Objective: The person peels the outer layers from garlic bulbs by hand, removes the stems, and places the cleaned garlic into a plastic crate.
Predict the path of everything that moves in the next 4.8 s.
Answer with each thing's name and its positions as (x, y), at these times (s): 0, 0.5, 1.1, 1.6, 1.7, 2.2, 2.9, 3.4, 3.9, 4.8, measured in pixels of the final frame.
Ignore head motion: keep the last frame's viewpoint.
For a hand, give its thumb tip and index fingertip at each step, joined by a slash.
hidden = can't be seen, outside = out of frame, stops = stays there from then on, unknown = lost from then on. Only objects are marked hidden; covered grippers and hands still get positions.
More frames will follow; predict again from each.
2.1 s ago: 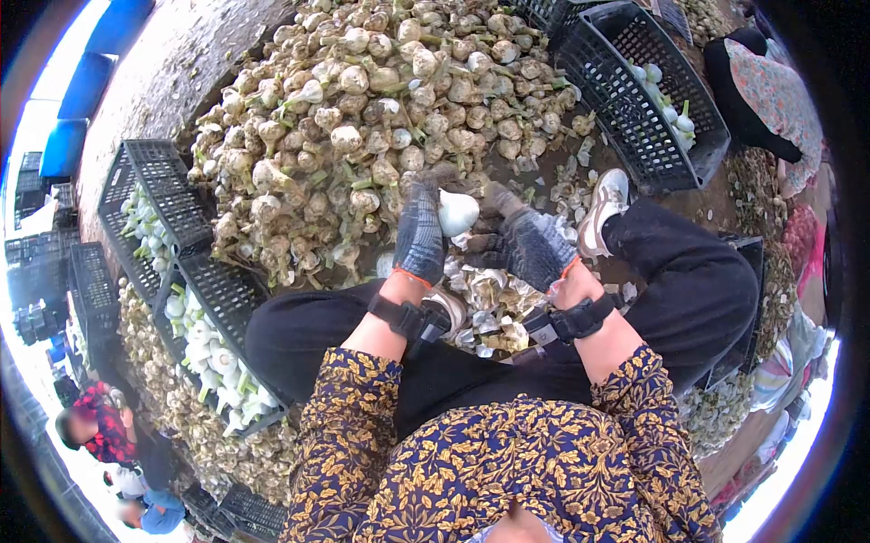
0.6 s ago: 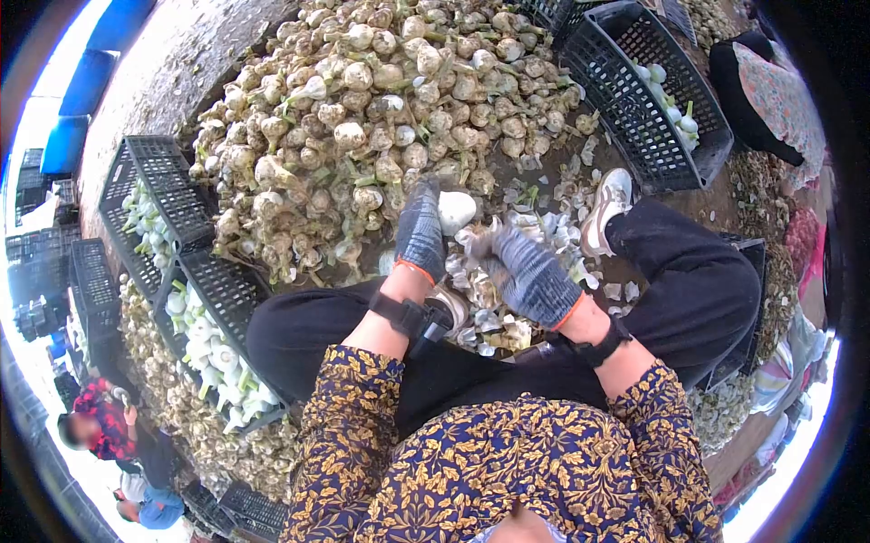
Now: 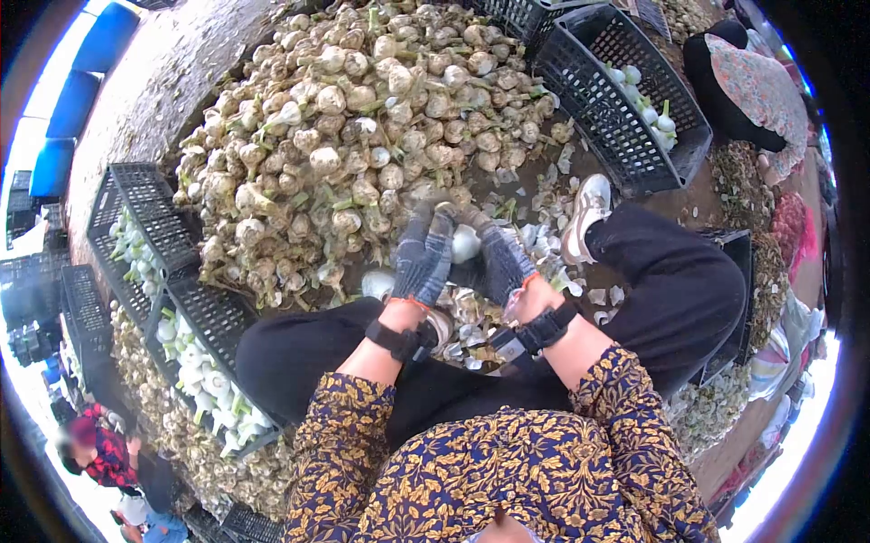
garlic bulb: (464, 243) (506, 110) hidden hidden hidden hidden hidden hidden hidden hidden
garlic bulb: hidden hidden (444, 157) (425, 212) (427, 216) (429, 224) (432, 220) (449, 232) (438, 226) (425, 233)
left hand: (444, 210)/(446, 202) (431, 219)/(441, 218) (415, 206)/(412, 196) (392, 203)/(410, 196) (398, 206)/(412, 196) (408, 224)/(408, 202) (438, 212)/(416, 193) (432, 210)/(450, 219) (446, 219)/(447, 214) (390, 205)/(415, 205)
right hand: (468, 214)/(448, 217) (520, 100)/(509, 107) (443, 163)/(445, 140) (471, 219)/(464, 219) (452, 225)/(457, 217) (447, 240)/(444, 229) (470, 234)/(474, 230) (475, 232)/(474, 225) (485, 227)/(475, 217) (500, 237)/(510, 221)

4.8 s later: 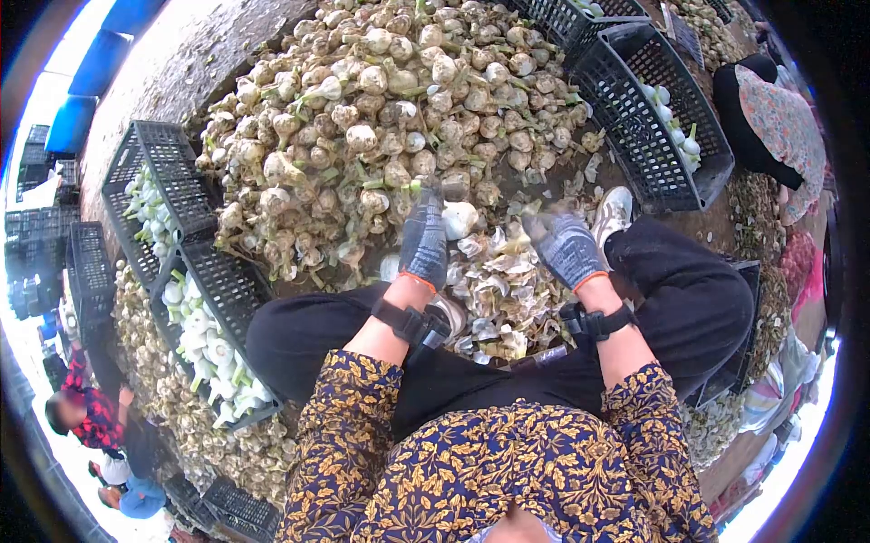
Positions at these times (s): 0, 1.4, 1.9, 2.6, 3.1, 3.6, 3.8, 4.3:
garlic bulb: (458, 219) (473, 231) (478, 217) (445, 211) (459, 220) (491, 218) (560, 180) hidden
left hand: (428, 186)/(452, 190) (465, 209)/(477, 202) (459, 192)/(463, 192) (427, 186)/(440, 183) (441, 190)/(452, 191) (472, 199)/(475, 191) (467, 199)/(471, 185) (416, 189)/(435, 186)
right hand: (529, 232)/(539, 219) (480, 251)/(479, 248) (505, 224)/(509, 208) (543, 222)/(540, 200) (478, 259)/(476, 245) (521, 198)/(494, 211) (589, 152)/(560, 158) (488, 256)/(499, 220)

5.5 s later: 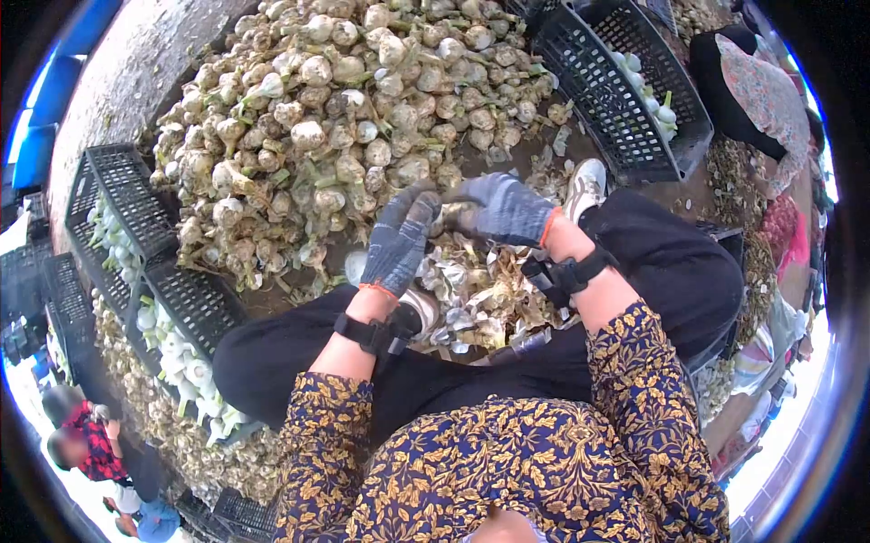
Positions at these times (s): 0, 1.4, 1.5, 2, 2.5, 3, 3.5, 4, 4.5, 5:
garlic bulb: (443, 214) (428, 204) (428, 204) (427, 202) (403, 198) (413, 220) (423, 232) (421, 208) (384, 212) (387, 223)
left hand: (428, 204)/(425, 188) (406, 192)/(416, 186) (407, 192)/(414, 187) (418, 198)/(425, 186) (383, 185)/(404, 179) (388, 193)/(400, 193) (410, 200)/(428, 197) (397, 194)/(405, 187) (354, 198)/(380, 193) (363, 206)/(379, 208)
right hand: (460, 217)/(450, 195) (452, 199)/(453, 192) (452, 202)/(453, 191) (464, 198)/(452, 196) (480, 189)/(462, 191) (436, 207)/(440, 221) (431, 229)/(428, 235) (445, 222)/(445, 212) (444, 305)/(438, 291) (402, 253)/(401, 238)

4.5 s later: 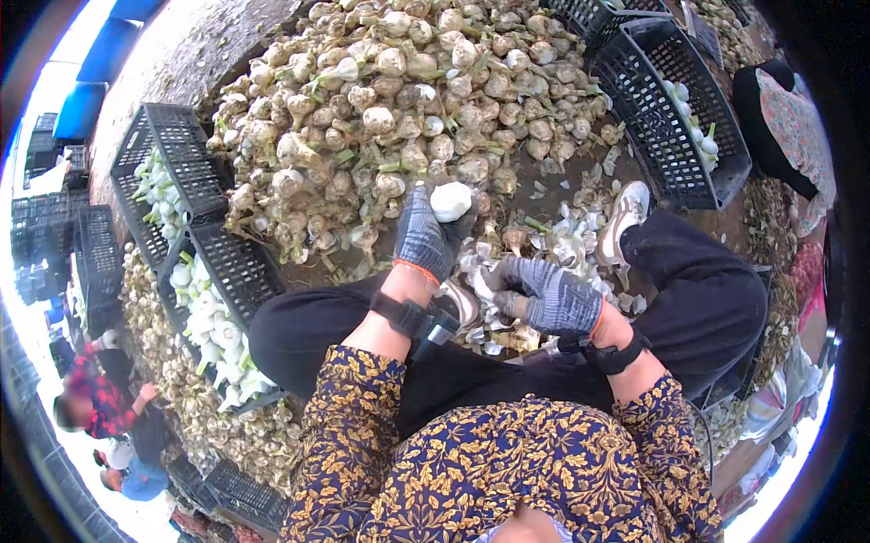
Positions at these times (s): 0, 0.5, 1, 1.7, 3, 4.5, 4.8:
garlic bulb: (450, 201) (449, 214) (146, 197) hidden hidden hidden hidden
garlic bulb: hidden hidden hidden hidden (483, 228) (468, 218) (474, 215)
left hand: (423, 183)/(448, 182) (429, 193)/(443, 198) (164, 195)/(174, 179) (442, 237)/(422, 223) (465, 228)/(470, 206) (451, 201)/(473, 207) (466, 210)/(477, 209)
right hand: (503, 292)/(496, 279) (467, 239)/(467, 224) (480, 275)/(489, 266) (502, 267)/(516, 266) (490, 229)/(493, 227) (505, 208)/(494, 210) (511, 211)/(506, 204)

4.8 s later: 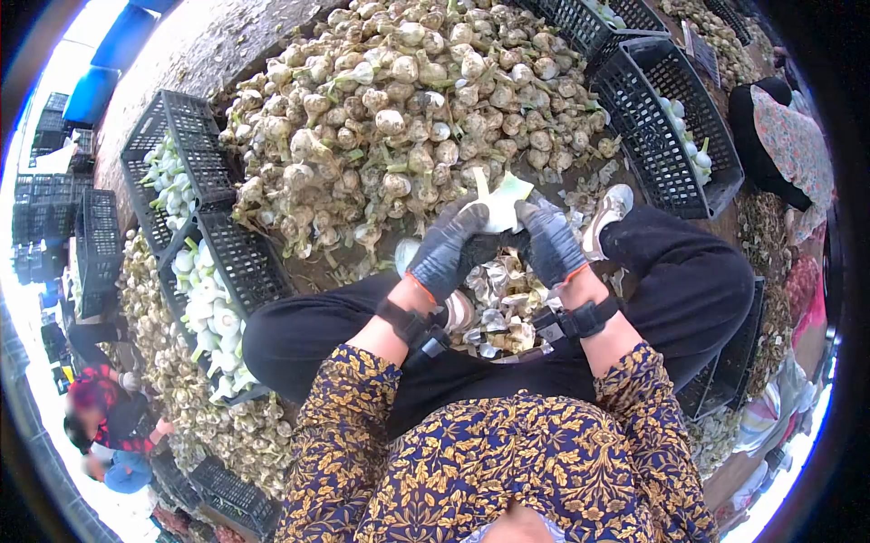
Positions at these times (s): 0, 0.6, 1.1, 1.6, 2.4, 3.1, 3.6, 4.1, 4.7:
garlic bulb: (483, 214) (468, 213) (451, 207) (470, 227) (468, 216) (455, 228) (434, 221) (158, 168) hidden
left hand: (477, 207)/(486, 209) (445, 194)/(466, 196) (421, 190)/(441, 185) (464, 229)/(469, 199) (443, 197)/(457, 195) (435, 201)/(450, 203) (402, 205)/(424, 200) (150, 159)/(160, 150) (315, 155)/(312, 135)
right hand: (518, 212)/(513, 206) (513, 206)/(496, 200) (538, 233)/(542, 213) (479, 230)/(490, 229) (509, 212)/(514, 198) (487, 255)/(491, 208) (455, 299)/(452, 288) (481, 280)/(487, 269) (495, 272)/(498, 268)

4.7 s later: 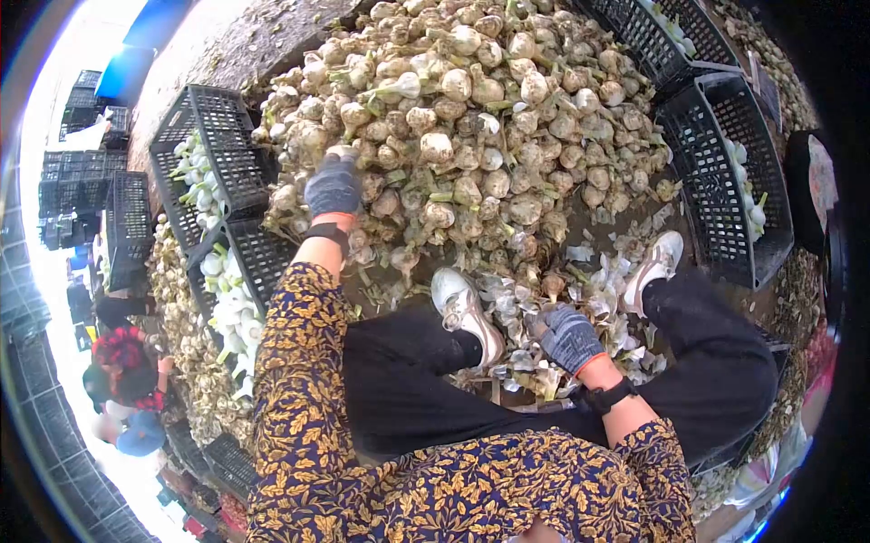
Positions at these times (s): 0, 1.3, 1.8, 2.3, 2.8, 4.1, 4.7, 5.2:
garlic bulb: (340, 156) (534, 316) (528, 296) (529, 289) (509, 285) (515, 314) (515, 309) (517, 319)
left hand: (357, 177)/(354, 154) (520, 304)/(524, 278) (537, 300)/(518, 266) (514, 282)/(533, 276) (491, 262)/(510, 261) (507, 273)/(511, 269) (508, 281)/(509, 265) (516, 283)/(513, 272)
right hand: (535, 328)/(539, 321) (548, 320)/(545, 311) (554, 295)/(558, 292) (562, 280)/(554, 271) (584, 283)/(577, 272) (537, 318)/(536, 306) (544, 312)/(538, 309) (536, 328)/(537, 315)

